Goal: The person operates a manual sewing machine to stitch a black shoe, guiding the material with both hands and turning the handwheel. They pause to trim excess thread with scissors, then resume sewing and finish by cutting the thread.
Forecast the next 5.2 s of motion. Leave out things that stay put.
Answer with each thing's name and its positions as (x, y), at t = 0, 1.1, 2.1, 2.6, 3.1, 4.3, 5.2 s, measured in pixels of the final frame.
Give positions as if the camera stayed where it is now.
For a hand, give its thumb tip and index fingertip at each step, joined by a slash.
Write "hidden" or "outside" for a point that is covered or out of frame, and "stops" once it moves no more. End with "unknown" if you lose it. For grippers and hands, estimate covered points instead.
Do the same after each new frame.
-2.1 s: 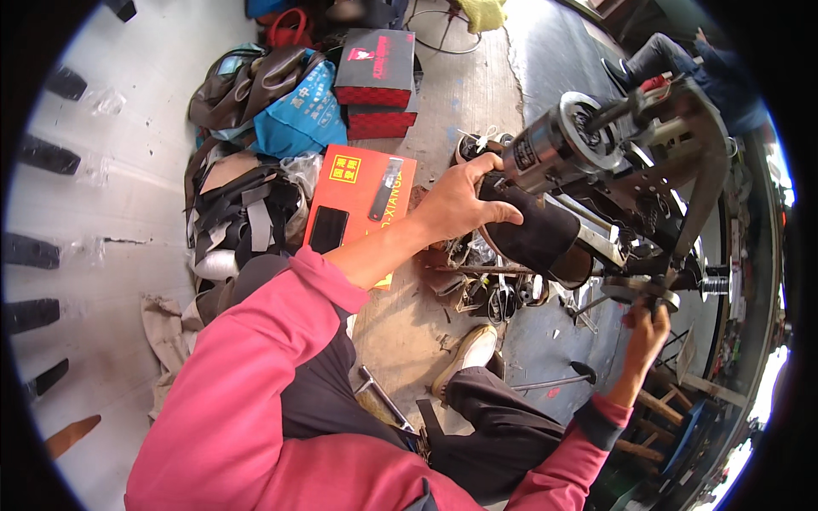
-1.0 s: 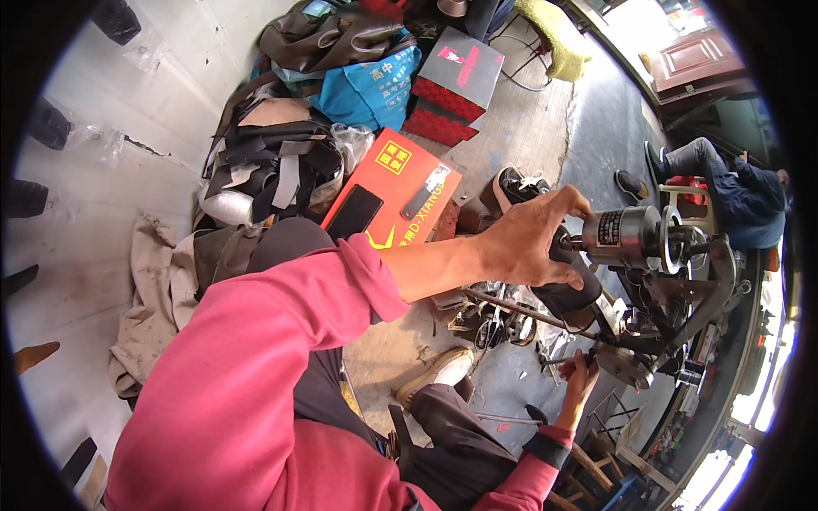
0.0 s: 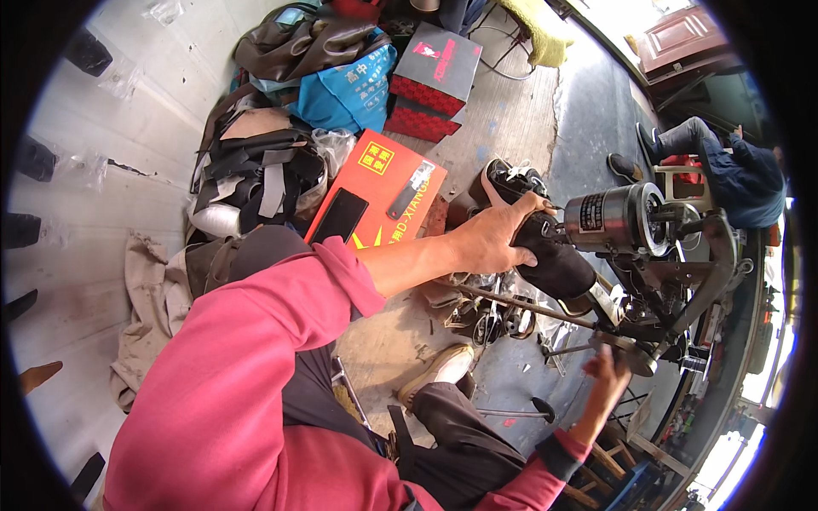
left hand: (529, 263)/(547, 210) (527, 260)/(544, 206) (531, 261)/(553, 205) (528, 257)/(558, 203) (529, 255)/(558, 216) (512, 233)/(557, 209) (544, 186)/(558, 213)
right hand: (609, 352)/(605, 357) (606, 353)/(601, 356) (582, 347)/(580, 354) (607, 361)/(606, 363) (630, 368)/(628, 370) (637, 370)/(634, 372) (581, 340)/(575, 348)

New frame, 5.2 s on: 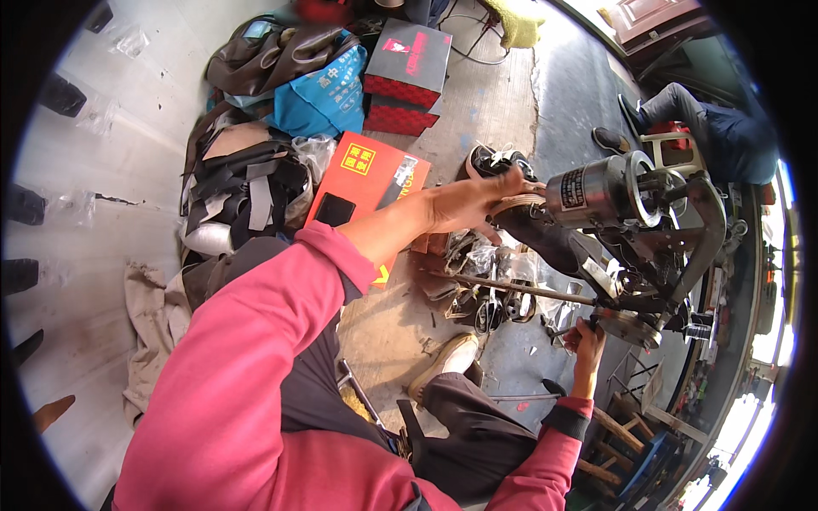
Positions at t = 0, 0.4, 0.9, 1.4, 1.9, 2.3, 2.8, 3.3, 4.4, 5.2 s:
black shoe: (539, 233) (552, 243) (555, 242) (558, 242) (542, 235) (546, 240) (537, 243) (540, 244) (549, 243) (537, 247)
left hand: (523, 168)/(544, 193) (550, 220)/(552, 200) (541, 255)/(550, 207) (543, 252)/(552, 205) (509, 240)/(525, 199) (513, 233)/(531, 204) (498, 233)/(526, 184) (503, 230)/(525, 201) (522, 255)/(529, 218) (500, 231)/(514, 204)
right hand: (583, 317)/(579, 326) (582, 317)/(577, 325) (584, 318)/(580, 326) (632, 345)/(632, 344) (578, 316)/(574, 322) (638, 346)/(637, 343) (593, 323)/(590, 329) (634, 349)/(634, 343) (577, 316)/(572, 322) (637, 344)/(636, 341)

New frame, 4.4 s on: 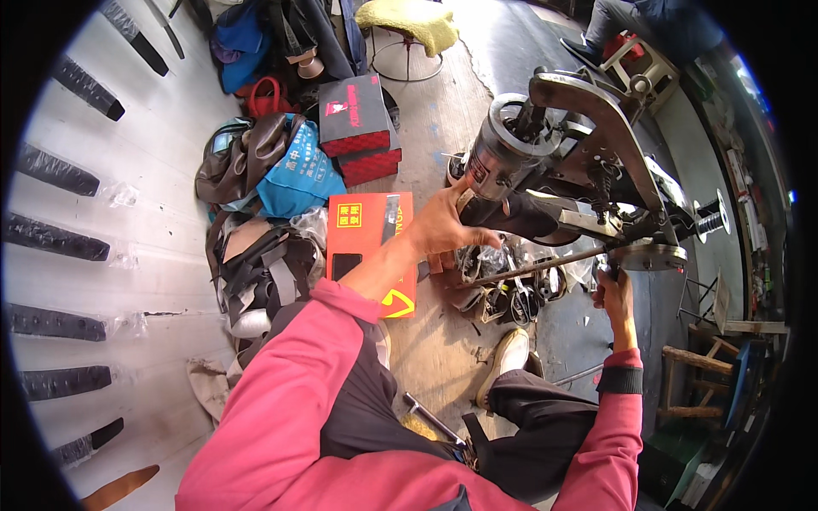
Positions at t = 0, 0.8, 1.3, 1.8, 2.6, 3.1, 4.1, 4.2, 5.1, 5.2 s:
black shoe: (521, 216) (520, 225) (521, 222) (521, 229) (525, 233) (527, 223) (527, 227) (528, 225) (528, 233) (529, 233)
left hand: (501, 239)/(495, 203) (479, 226)/(481, 196) (482, 234)/(485, 190) (485, 236)/(483, 199) (493, 225)/(496, 205) (510, 227)/(496, 190) (508, 230)/(491, 183) (514, 228)/(493, 175) (504, 244)/(504, 180) (504, 245)/(506, 180)
right hand: (602, 270)/(602, 277) (673, 269)/(671, 267) (614, 271)/(613, 278) (671, 265)/(668, 271) (673, 267)/(671, 268) (600, 270)/(600, 279) (643, 271)/(641, 270) (620, 271)/(619, 275) (639, 274)/(636, 280) (672, 275)/(668, 273)

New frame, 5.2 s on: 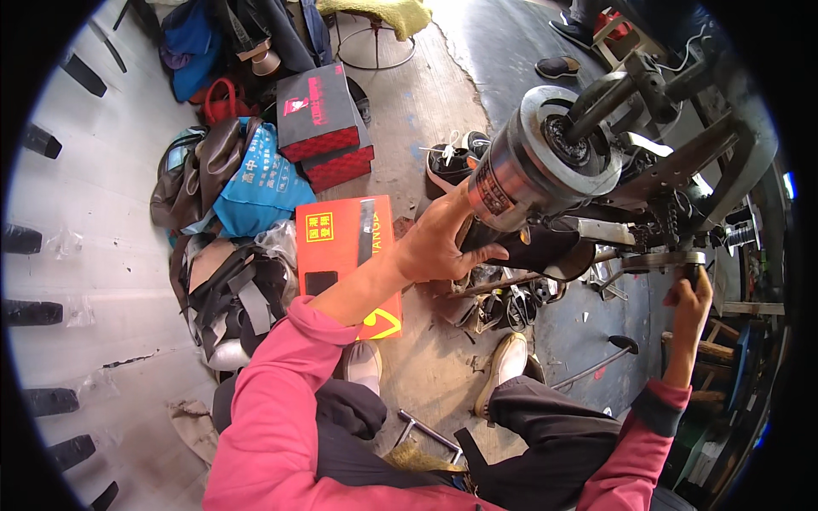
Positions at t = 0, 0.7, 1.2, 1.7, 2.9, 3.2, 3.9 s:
left hand: (503, 262)/(504, 183) (506, 261)/(518, 184) (520, 263)/(504, 170) (510, 256)/(511, 192) (513, 261)/(517, 181) (521, 252)/(514, 217) (523, 255)/(515, 174)
right hand: (684, 277)/(679, 274) (638, 282)/(637, 287) (655, 275)/(655, 279) (626, 281)/(626, 282) (686, 272)/(685, 268) (666, 269)/(668, 266) (675, 275)/(675, 268)

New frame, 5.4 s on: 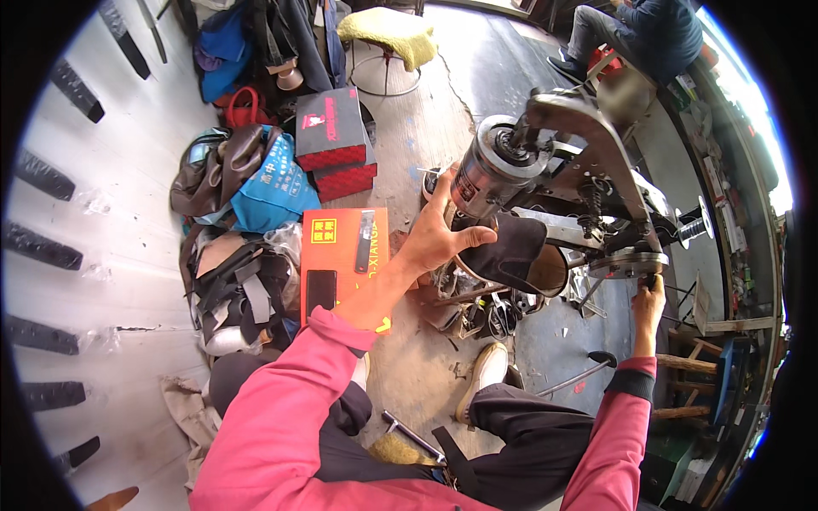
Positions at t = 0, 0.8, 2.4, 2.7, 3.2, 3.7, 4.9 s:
left hand: (498, 238)/(463, 171) (490, 238)/(452, 188) (483, 243)/(468, 185) (479, 239)/(474, 189) (445, 195)/(469, 185) (477, 239)/(463, 189) (487, 244)/(480, 192)
right hand: (644, 279)/(645, 273) (578, 279)/(582, 282) (594, 277)/(594, 282) (649, 272)/(648, 274) (582, 280)/(583, 287) (647, 271)/(646, 272) (599, 212)/(605, 199)

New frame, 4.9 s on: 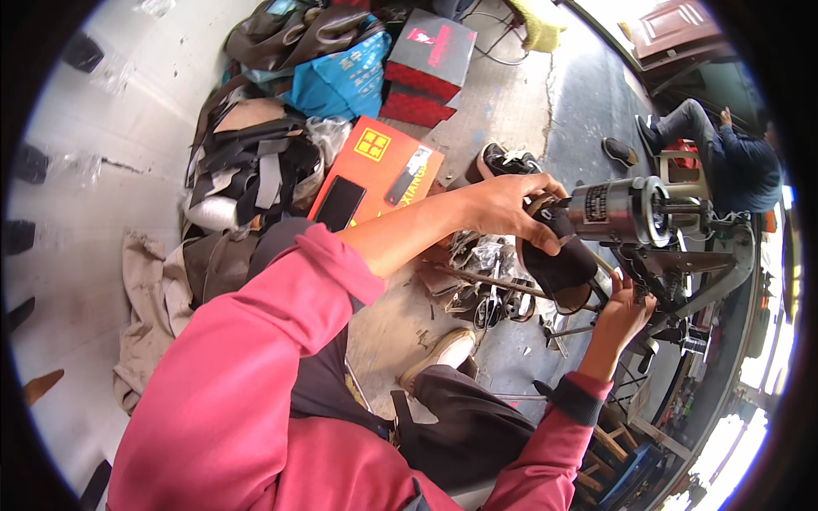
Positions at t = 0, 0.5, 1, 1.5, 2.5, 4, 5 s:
black shoe: (559, 259) (558, 257) (550, 244) (542, 239) (546, 246) (557, 255) (558, 252)
black-handled scissors: hidden hidden hidden hidden (481, 331) (504, 301) (506, 304)
left hand: (556, 255)/(561, 202) (543, 245)/(551, 208) (522, 236)/(533, 198) (508, 232)/(520, 198) (501, 218)/(516, 216) (522, 222)/(530, 215) (519, 223)/(531, 217)
right hand: (630, 278)/(638, 269) (587, 238)/(597, 225) (614, 285)/(648, 255) (534, 300)/(535, 297) (470, 346)/(477, 347) (539, 314)/(475, 333) (533, 313)/(473, 335)

